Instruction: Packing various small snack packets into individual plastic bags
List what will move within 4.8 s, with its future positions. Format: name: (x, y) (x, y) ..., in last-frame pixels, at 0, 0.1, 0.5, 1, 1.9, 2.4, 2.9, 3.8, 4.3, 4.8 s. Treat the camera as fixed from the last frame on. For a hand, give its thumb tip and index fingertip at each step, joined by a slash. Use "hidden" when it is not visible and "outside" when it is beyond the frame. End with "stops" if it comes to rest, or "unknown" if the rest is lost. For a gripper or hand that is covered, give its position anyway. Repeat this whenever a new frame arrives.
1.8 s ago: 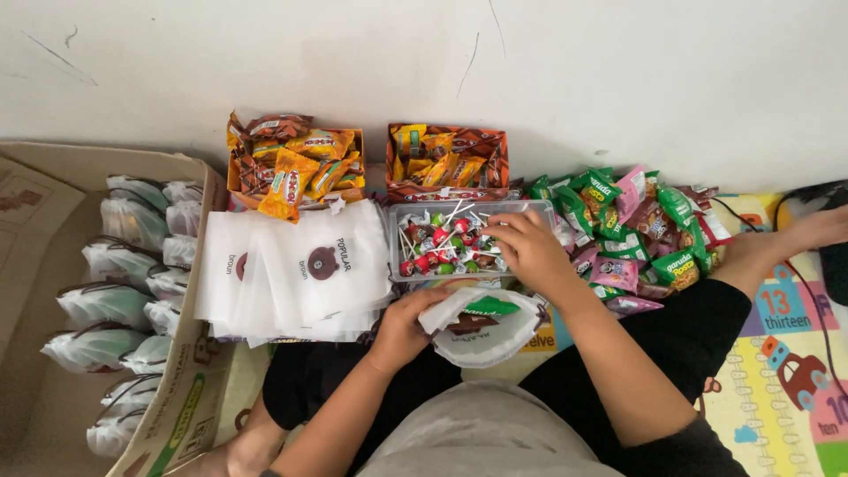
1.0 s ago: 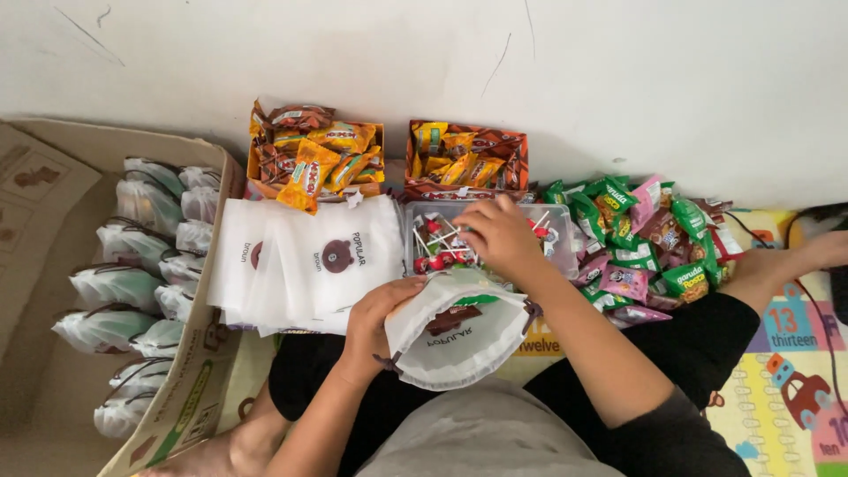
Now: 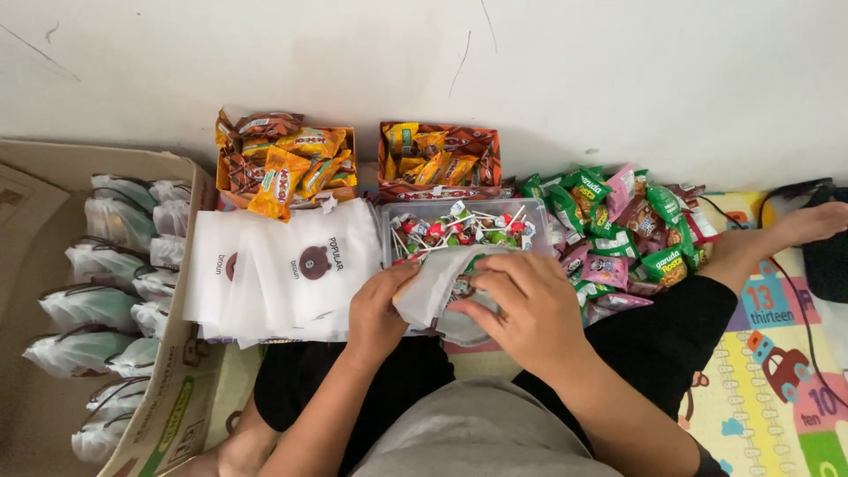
white drawstring bag with bear print: (444, 294) (448, 291) (442, 257) (446, 269) (457, 249) (449, 247) (436, 257) (446, 244) (459, 221) (450, 271)
left hand: (424, 293)/(420, 271) (423, 294)/(416, 269) (433, 299)/(415, 268) (414, 247)/(408, 241) (402, 251)/(413, 236) (299, 242)/(316, 247) (371, 282)/(342, 233) (447, 281)/(420, 243) (430, 286)/(418, 254) (465, 311)/(431, 251)
right hand: (459, 296)/(476, 284) (464, 290)/(479, 272) (489, 285)/(499, 226) (481, 240)/(474, 220) (535, 225)/(498, 198) (600, 207)/(562, 200) (454, 266)/(451, 250) (460, 292)/(487, 222) (489, 257)/(508, 220) (449, 325)/(465, 246)

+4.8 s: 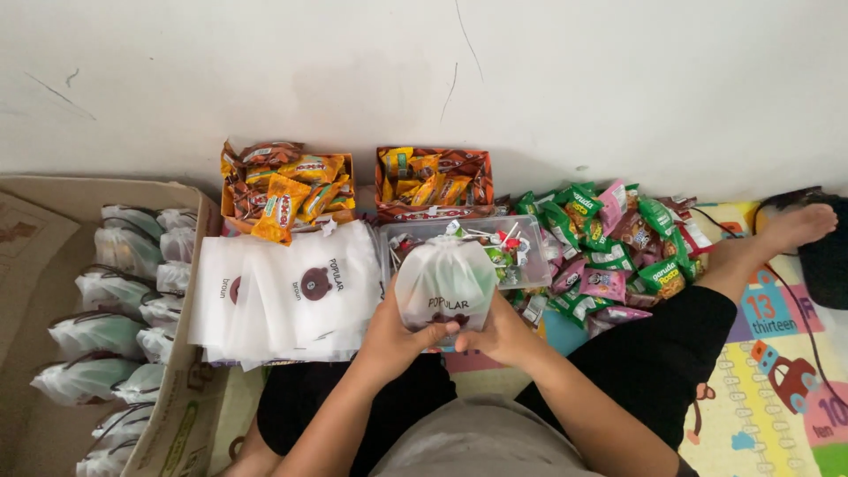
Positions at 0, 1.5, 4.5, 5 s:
left hand: (460, 327)/(425, 270) (366, 214)/(403, 222) unknown
right hand: (446, 342)/(459, 263) (443, 267)/(443, 241) (504, 291)/(498, 280) (589, 269)/(585, 259)

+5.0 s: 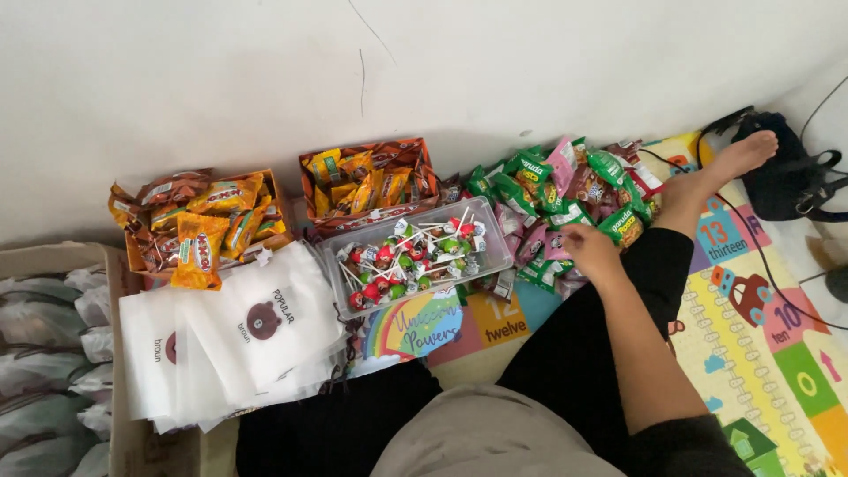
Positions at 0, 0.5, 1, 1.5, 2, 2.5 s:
green Garuda Rosta snack packet: (543, 272) (543, 272) (539, 276) (515, 273) (435, 370) (377, 255)
right hand: (561, 243)/(556, 233) (568, 253)/(575, 232) (547, 284)/(534, 248) (527, 290)/(537, 249) (445, 378)/(435, 337) (387, 268)/(399, 216)

